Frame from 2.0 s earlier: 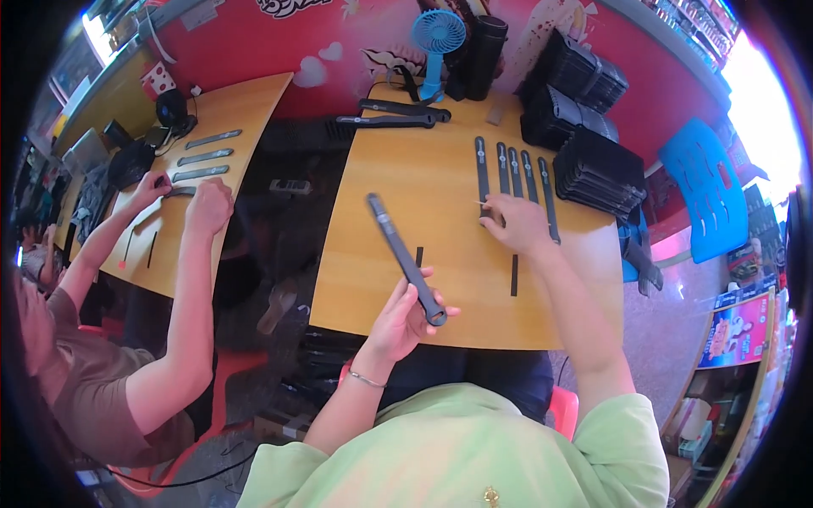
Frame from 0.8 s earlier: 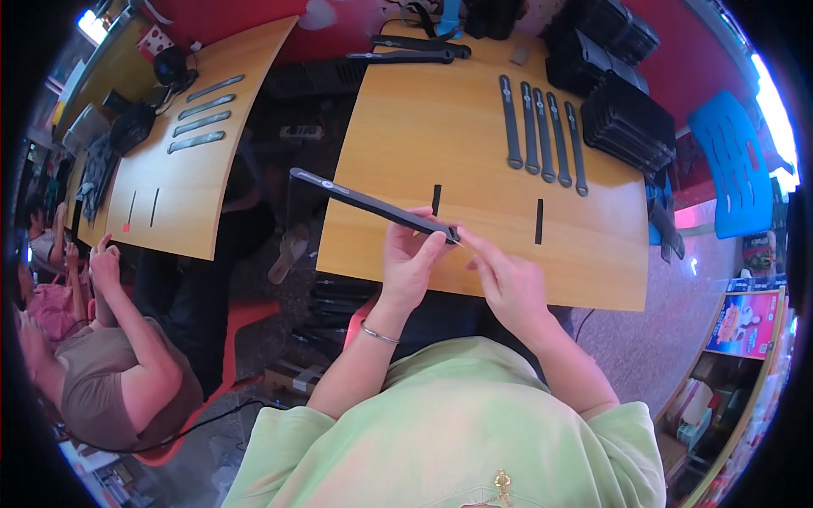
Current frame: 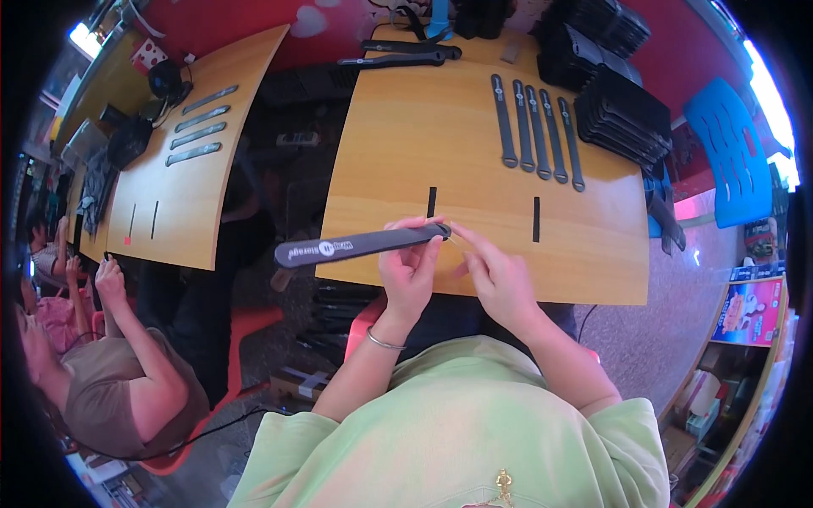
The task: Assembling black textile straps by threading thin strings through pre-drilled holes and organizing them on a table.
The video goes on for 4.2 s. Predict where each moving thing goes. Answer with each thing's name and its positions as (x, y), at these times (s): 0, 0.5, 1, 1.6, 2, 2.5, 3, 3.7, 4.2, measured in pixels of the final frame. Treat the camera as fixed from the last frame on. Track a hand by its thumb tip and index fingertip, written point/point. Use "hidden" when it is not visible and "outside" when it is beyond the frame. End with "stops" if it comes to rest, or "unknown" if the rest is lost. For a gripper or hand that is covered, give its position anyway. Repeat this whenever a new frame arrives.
stack of black straps: (363, 244) (369, 267) (372, 251) (378, 188) (401, 175) (398, 192) (466, 196) (413, 204) (457, 210)
wooden toothpick: (457, 244) (453, 243) (452, 230) (440, 234) (456, 239) (461, 239) (493, 182) (484, 232) (470, 198)
black strap with white logo: hidden hidden hidden hidden hidden hidden (489, 222) (433, 240) (465, 225)
left hand: (442, 237)/(429, 216) (439, 235)/(431, 219) (447, 238)/(436, 215) (445, 233)/(432, 204) (456, 241)/(446, 200) (463, 243)/(465, 250) (482, 273)/(482, 283) (438, 233)/(441, 203) (466, 251)/(478, 223)
right hand: (475, 254)/(460, 223) (465, 245)/(457, 215) (462, 236)/(457, 218) (458, 243)/(458, 235) (471, 242)/(465, 241) (478, 244)/(476, 241) (520, 191)/(519, 184) (492, 259)/(488, 226) (472, 204)/(469, 204)

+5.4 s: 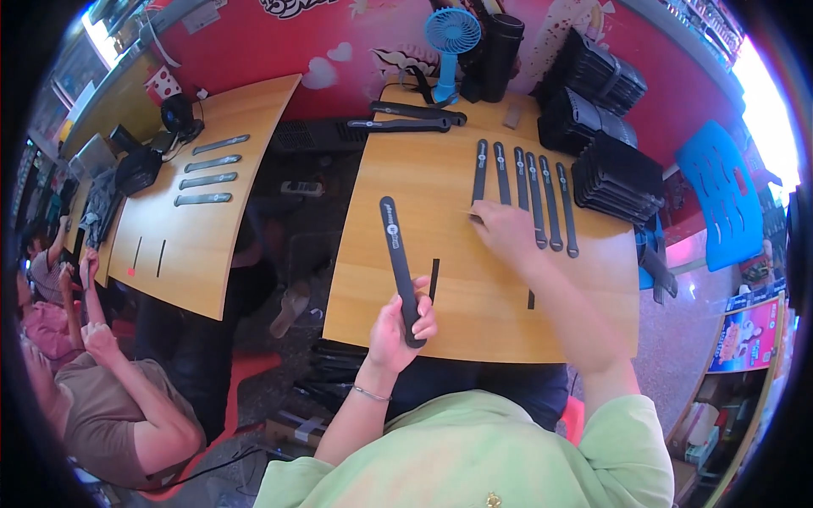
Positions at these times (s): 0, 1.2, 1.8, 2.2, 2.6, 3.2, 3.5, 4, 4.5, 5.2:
stack of black straps: (401, 271) (382, 280) (394, 289) (383, 300) (379, 298) (383, 324) (390, 343) (412, 360) (421, 349) (398, 288)
wooden toothpick: (473, 216) (461, 316) (482, 308) (469, 319) (467, 320) (466, 317) (453, 312) (457, 309) (479, 302) (490, 288)
left hand: (401, 290)/(428, 276) (433, 300)/(443, 285) (457, 310)/(460, 292) (450, 304)/(450, 291) (446, 305)/(444, 293) (452, 309)/(444, 293) (442, 307)/(434, 294) (448, 307)/(444, 296) (469, 299)/(466, 285) (474, 285)/(469, 269)
right hand: (478, 216)/(482, 207) (474, 326)/(466, 302) (488, 309)/(476, 307) (485, 322)/(477, 298) (483, 322)/(475, 299) (482, 323)/(474, 295) (465, 318)/(455, 296) (471, 317)/(459, 288) (489, 306)/(481, 278) (502, 296)/(495, 273)

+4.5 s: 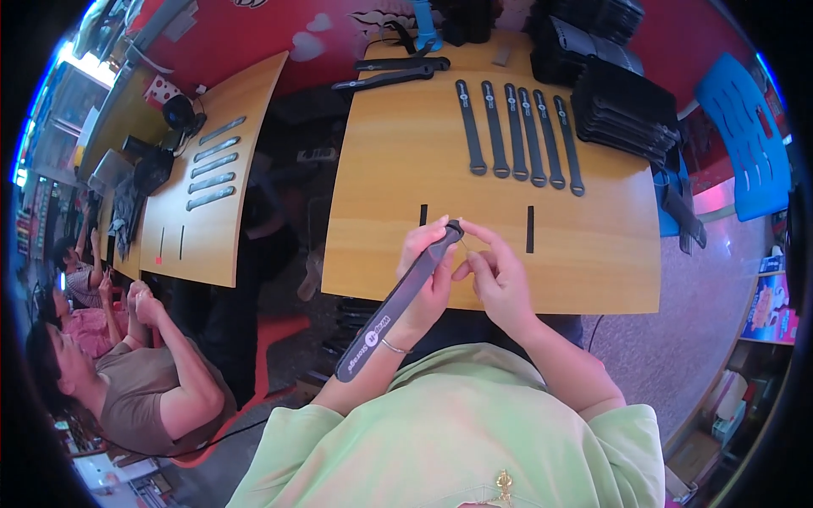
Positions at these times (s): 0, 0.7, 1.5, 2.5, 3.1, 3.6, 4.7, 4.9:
stack of black straps: (401, 297) (372, 236) (386, 185) (393, 170) (407, 197) (427, 209) (356, 236) (364, 229)
wooden toothpick: (465, 246) (471, 230) (459, 219) (457, 209) (446, 211) (431, 220) (431, 111) (428, 161)
black strap with white logo: hidden hidden hidden hidden (426, 226) (442, 239) (432, 103) (432, 127)
left hand: (452, 243)/(444, 228) (454, 228)/(448, 211) (458, 218)/(447, 206) (460, 229)/(466, 233) (441, 235)/(445, 212) (435, 231)/(448, 228) (357, 259)/(365, 274) (358, 244)/(376, 260)
right hand: (475, 250)/(466, 221) (486, 239)/(475, 214) (474, 232)/(473, 219) (483, 219)/(478, 207) (486, 222)/(471, 202) (439, 249)/(435, 207) (445, 120)/(436, 112) (439, 178)/(434, 150)

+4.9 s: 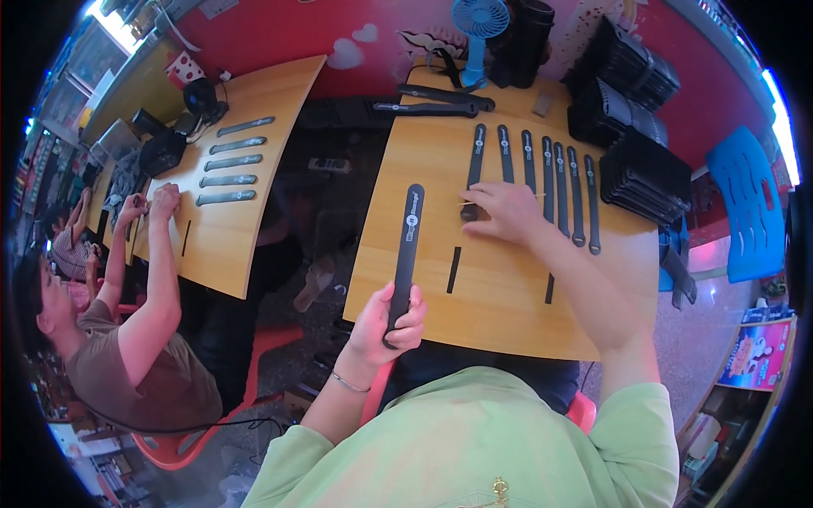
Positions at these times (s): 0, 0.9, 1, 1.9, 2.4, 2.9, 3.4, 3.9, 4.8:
stack of black straps: (405, 267) (422, 227) (436, 232) (403, 244) (403, 288) (401, 286) (409, 287) (420, 295) (404, 287)
wooden toothpick: (465, 202) (484, 282) (500, 279) (503, 279) (505, 277) (489, 268) (481, 264) (489, 257) (481, 256)
left hand: (396, 280)/(414, 299) (434, 240)/(457, 222) (455, 247)/(472, 227) (484, 263)/(469, 236) (491, 272)/(478, 252) (480, 262)/(469, 246) (472, 254)/(458, 238) (482, 259)/(468, 246) (470, 246)/(472, 250)
right hand: (473, 221)/(472, 193) (475, 303)/(479, 265) (489, 293)/(490, 264) (519, 288)/(513, 261) (517, 284)/(520, 252) (501, 278)/(504, 270) (495, 276)/(495, 272) (501, 266)/(504, 259) (496, 262)/(496, 237)

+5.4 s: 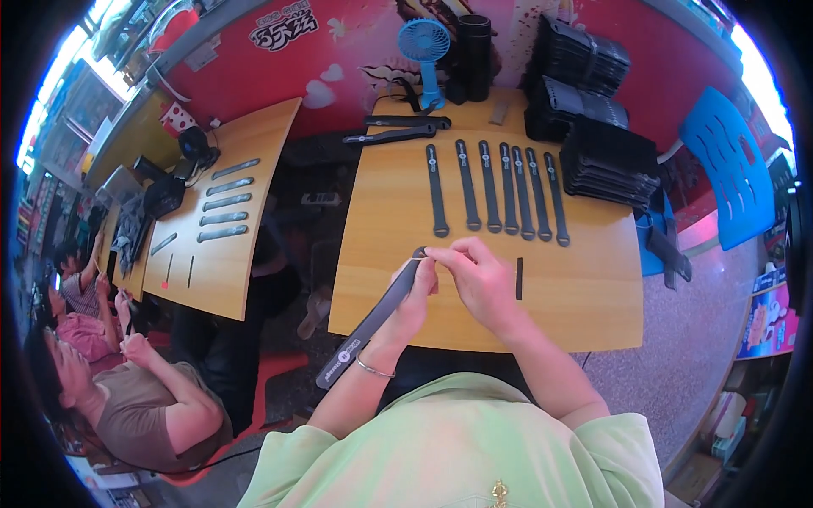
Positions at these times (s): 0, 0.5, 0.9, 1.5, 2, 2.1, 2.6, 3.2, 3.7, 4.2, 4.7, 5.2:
stack of black straps: (376, 319) (363, 244) (405, 229) (397, 227) (418, 238) (428, 238) (441, 243) (475, 253) (435, 262) (434, 268) (382, 285) (330, 291)
wooden toothpick: (435, 257) (435, 255) (442, 269) (442, 270) (440, 271) (443, 277) (452, 280) (490, 228) (443, 279) (436, 230) (463, 64) (386, 243)
black strap with white logo: hidden hidden hidden hidden hidden hidden hidden (486, 258) (452, 291) (436, 252) (425, 122) (377, 214)
left hand: (430, 257)/(436, 276) (437, 256)/(432, 278) (455, 275)/(457, 281) (450, 278)/(449, 296) (448, 286)/(444, 301) (446, 281)/(451, 293) (448, 283)/(459, 297) (466, 313)/(461, 329) (452, 276)/(461, 270) (438, 275)/(452, 276) (377, 317)/(390, 320) (342, 312)/(350, 308)
right hand: (454, 263)/(440, 249) (459, 264)/(448, 254) (467, 278)/(464, 273) (467, 273)/(466, 268) (466, 274)/(466, 269) (465, 280)/(467, 274) (454, 299)/(455, 271) (501, 227)/(502, 226) (463, 295)/(457, 281) (447, 230)/(441, 227) (447, 81)/(445, 84) (390, 256)/(388, 229)

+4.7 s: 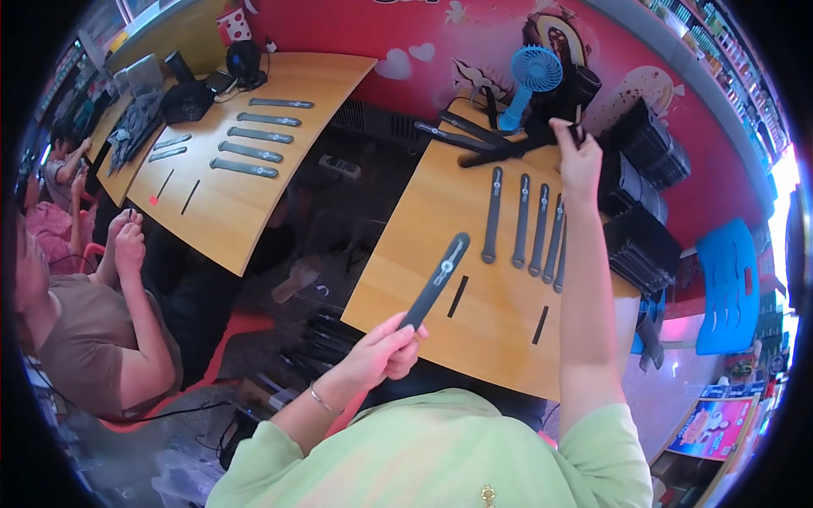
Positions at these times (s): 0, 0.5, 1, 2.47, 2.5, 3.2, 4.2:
stack of black straps: (428, 295) (364, 281) (371, 283) (415, 250) (419, 251) (433, 260) (426, 282)
wooden toothpick: (578, 116) (429, 247) (476, 217) (476, 303) (480, 306) (513, 307) (502, 309)
black strap with white logo: (518, 149) (434, 216) (481, 207) stops
left hand: (413, 326)/(426, 332) (369, 307)/(382, 306) (376, 306)/(388, 304) (423, 258)/(440, 251) (427, 259)/(444, 252) (483, 285)/(483, 274) (489, 295)/(490, 273)
right hand: (557, 123)/(552, 123) (430, 262)/(435, 234) (477, 227)/(485, 213) (466, 318)/(472, 290) (469, 317)/(476, 291) (519, 312)/(522, 292) (517, 318)/(520, 312)

